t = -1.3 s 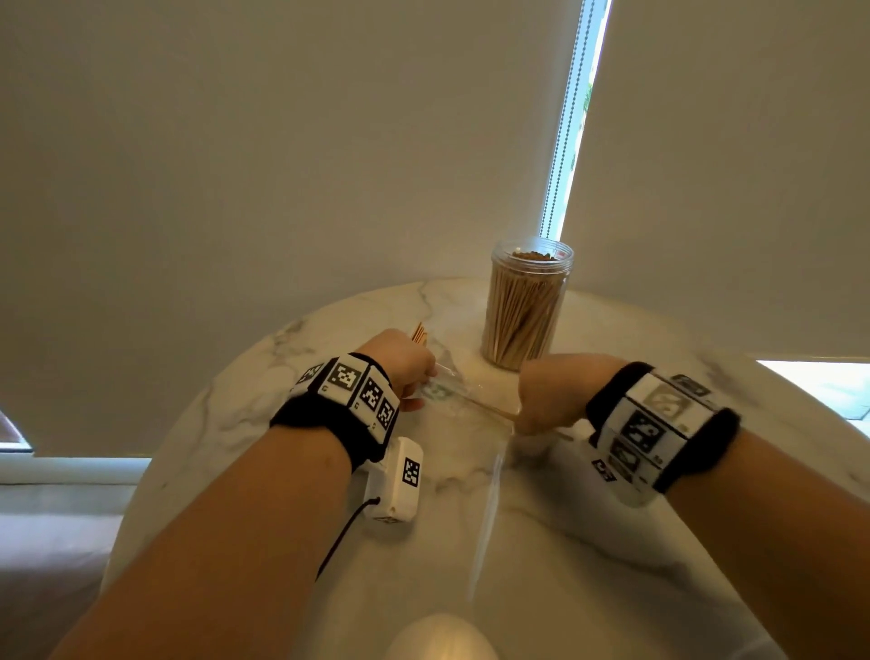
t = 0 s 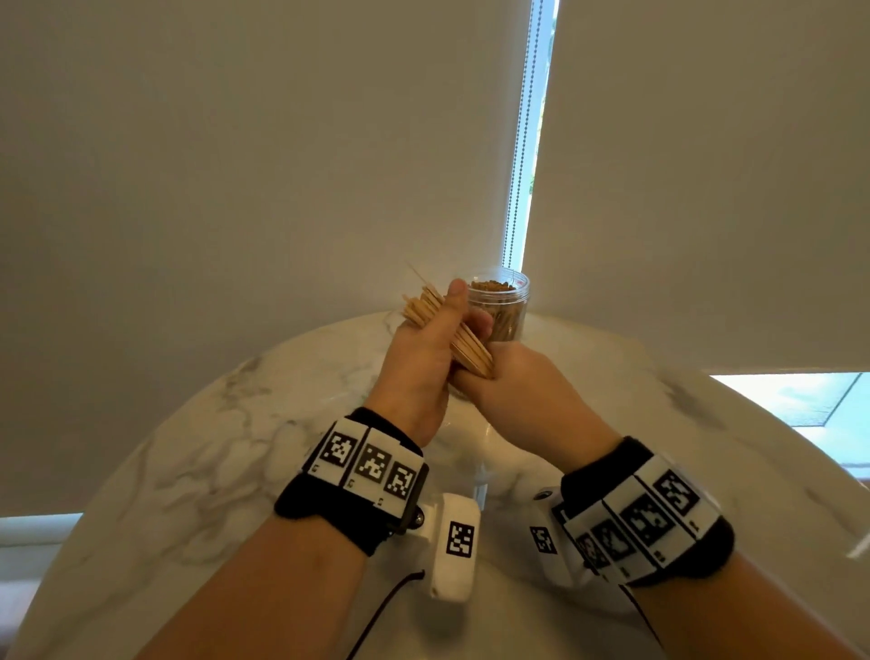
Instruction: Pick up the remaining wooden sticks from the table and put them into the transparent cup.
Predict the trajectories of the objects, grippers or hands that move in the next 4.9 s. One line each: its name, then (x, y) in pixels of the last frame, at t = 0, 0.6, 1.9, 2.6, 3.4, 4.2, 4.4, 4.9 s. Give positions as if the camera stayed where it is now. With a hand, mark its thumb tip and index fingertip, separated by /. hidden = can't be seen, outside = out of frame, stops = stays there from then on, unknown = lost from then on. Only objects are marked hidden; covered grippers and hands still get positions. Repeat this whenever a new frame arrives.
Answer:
bundle of wooden sticks: (451, 332) (480, 347) (482, 353) (498, 277) (492, 279) (493, 288) stops
left hand: (466, 283)/(490, 314) (482, 280)/(470, 305) (456, 285)/(467, 340) (523, 324)/(460, 265) (527, 320)/(464, 265) stops
right hand: (452, 367)/(461, 386) (483, 377)/(495, 381) (472, 344)/(519, 386) (506, 246)/(542, 270) (473, 255)/(499, 243) (484, 245)/(499, 251) (485, 241)/(495, 252) (501, 257)/(506, 261)

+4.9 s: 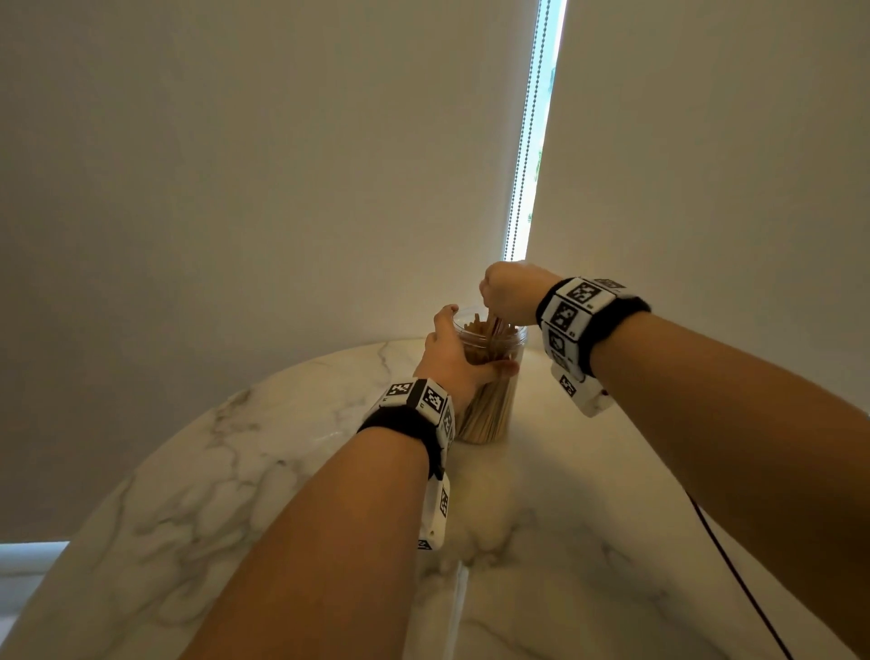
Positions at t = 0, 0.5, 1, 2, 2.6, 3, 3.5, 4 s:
right hand: (499, 300)/(503, 302) (482, 306)/(480, 314) (490, 314)/(493, 307) (478, 314)/(478, 310) (468, 317)/(471, 314) (482, 325)/(478, 327) (492, 347)/(486, 340) (472, 342)/(467, 341)

